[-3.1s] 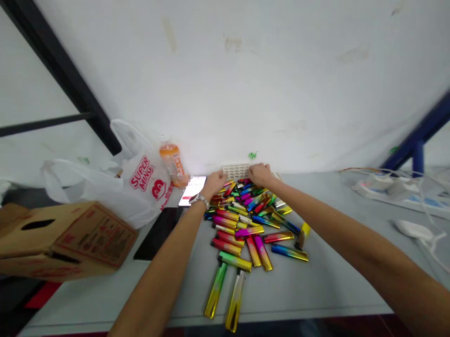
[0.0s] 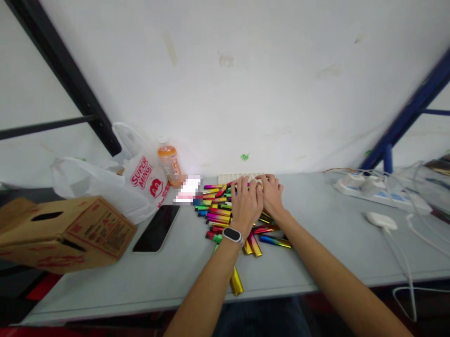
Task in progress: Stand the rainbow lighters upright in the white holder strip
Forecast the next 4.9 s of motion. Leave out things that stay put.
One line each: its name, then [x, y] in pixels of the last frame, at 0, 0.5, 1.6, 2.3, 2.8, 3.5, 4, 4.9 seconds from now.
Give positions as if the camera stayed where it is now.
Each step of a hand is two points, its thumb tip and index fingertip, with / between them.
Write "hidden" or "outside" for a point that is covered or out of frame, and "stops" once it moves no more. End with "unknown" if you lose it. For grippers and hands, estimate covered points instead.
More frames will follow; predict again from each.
blue-gold lighter: hidden hidden hidden hidden hidden hidden [252, 172] [241, 168]
silver-gold lighter: [236, 279] [234, 244] [231, 241] stops
left hand: [261, 188]/[258, 182] [250, 174]/[251, 174] [225, 189]/[227, 191] [232, 189]/[233, 193] [233, 190]/[233, 195] [232, 189]/[233, 193] [241, 186]/[242, 184] [227, 194]/[232, 189]
right hand: [259, 183]/[256, 179] [259, 183]/[257, 179] [241, 186]/[240, 182] [246, 184]/[250, 197] [243, 185]/[249, 200] [244, 185]/[247, 197] [249, 174]/[249, 174] [241, 165]/[239, 165]

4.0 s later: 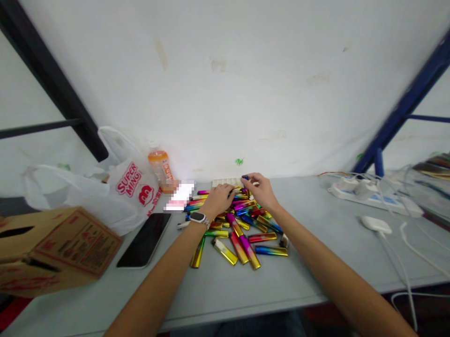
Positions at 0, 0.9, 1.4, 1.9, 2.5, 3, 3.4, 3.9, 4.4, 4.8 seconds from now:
blue-gold lighter: [246, 178] [235, 173] stops
red-gold lighter: hidden [221, 195] [217, 191] [222, 196] [224, 200] [226, 189] [228, 182] [230, 174] stops
left hand: [235, 192]/[236, 190] [221, 201]/[226, 195] [224, 192]/[225, 190] [233, 185]/[232, 197] [233, 190]/[229, 206] unknown
right hand: [243, 180]/[243, 180] [235, 170]/[233, 170] [236, 174]/[231, 167] [242, 187]/[239, 191] [237, 193]/[238, 204] [238, 192]/[234, 196] [239, 192]/[237, 197] [243, 192]/[242, 198] [248, 185]/[247, 191] [244, 190]/[240, 187]

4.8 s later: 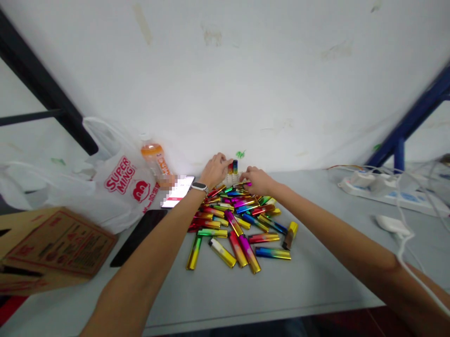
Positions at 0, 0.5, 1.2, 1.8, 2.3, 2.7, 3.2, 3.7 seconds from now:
silver-gold lighter: hidden hidden [247, 198] [250, 196] [253, 196] [249, 181] [245, 168] [240, 166]
left hand: [224, 167]/[233, 161] [219, 174]/[231, 161] [225, 193]/[233, 196] [226, 195]/[234, 198] [225, 197]/[234, 200] [229, 200]/[238, 202] [233, 204]/[239, 206] [238, 209]/[239, 208]
right hand: [245, 186]/[240, 182] [240, 188]/[237, 184] [248, 178]/[244, 184] [241, 191]/[246, 204] [245, 188]/[247, 203] unknown

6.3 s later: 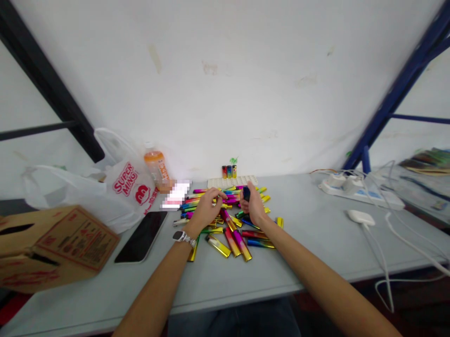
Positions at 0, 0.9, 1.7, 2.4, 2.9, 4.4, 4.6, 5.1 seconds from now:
blue-gold lighter: [247, 194] [240, 171] stops
magenta-gold lighter: hidden [233, 194] [231, 187] [230, 193] [244, 191] [248, 179] [249, 172] [244, 170]
left hand: [221, 198]/[226, 199] [237, 201]/[236, 198] [234, 189]/[235, 189] [239, 194]/[236, 201] [235, 198]/[237, 192] [237, 200]/[237, 203] stops
right hand: [247, 180]/[242, 198] [241, 170]/[241, 169] [241, 172]/[238, 166] [234, 190]/[234, 208] [238, 186]/[245, 203] [243, 181]/[244, 180] [246, 173]/[247, 168] [244, 169]/[242, 168]

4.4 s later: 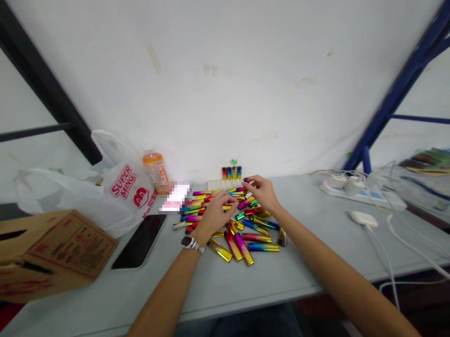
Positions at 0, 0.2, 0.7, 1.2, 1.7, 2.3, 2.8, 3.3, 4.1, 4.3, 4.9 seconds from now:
magenta-gold lighter: [249, 181] [250, 173] [244, 172] stops
blue-gold lighter: hidden hidden hidden hidden [236, 191] [241, 185] [246, 195] [247, 192] [247, 187] [244, 183] [221, 176]
left hand: [237, 203]/[238, 206] [238, 203]/[238, 207] [238, 203]/[239, 207] [237, 202]/[238, 207] [222, 195]/[223, 199] [224, 196]/[225, 201] [233, 202]/[232, 207] [233, 205]/[233, 206] [234, 198]/[233, 199] [228, 194]/[227, 197] [227, 205]/[225, 204]
right hand: [244, 183]/[244, 182] [246, 175]/[247, 170] [244, 171]/[242, 170] [246, 180]/[242, 170] [237, 198]/[236, 195] [238, 185]/[237, 189] [245, 183]/[239, 201] unknown

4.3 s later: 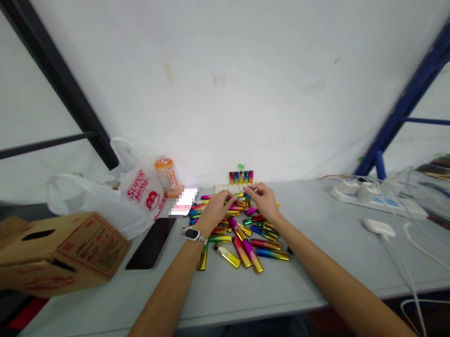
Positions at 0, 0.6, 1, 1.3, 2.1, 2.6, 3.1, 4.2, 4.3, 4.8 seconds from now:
blue-gold lighter: [252, 188] [229, 180] [228, 181] [227, 180] [227, 176] stops
magenta-gold lighter: hidden [227, 207] [225, 205] [220, 198] [233, 195] [234, 196] [233, 183] [258, 175] stops
left hand: [236, 199]/[235, 202] [235, 210]/[233, 209] [233, 208]/[233, 206] [230, 196]/[230, 194] [230, 184]/[236, 200] [231, 187]/[235, 203] [241, 177]/[240, 186] [259, 171]/[262, 171] [259, 170]/[262, 171] [257, 171]/[259, 174]
right hand: [245, 188]/[246, 190] [227, 177]/[227, 178] [226, 177]/[225, 178] [227, 178]/[225, 174] [244, 193]/[244, 207] [242, 196]/[246, 210] [244, 202]/[248, 213] [249, 199]/[251, 209] [250, 200]/[251, 209] [252, 199]/[255, 209]

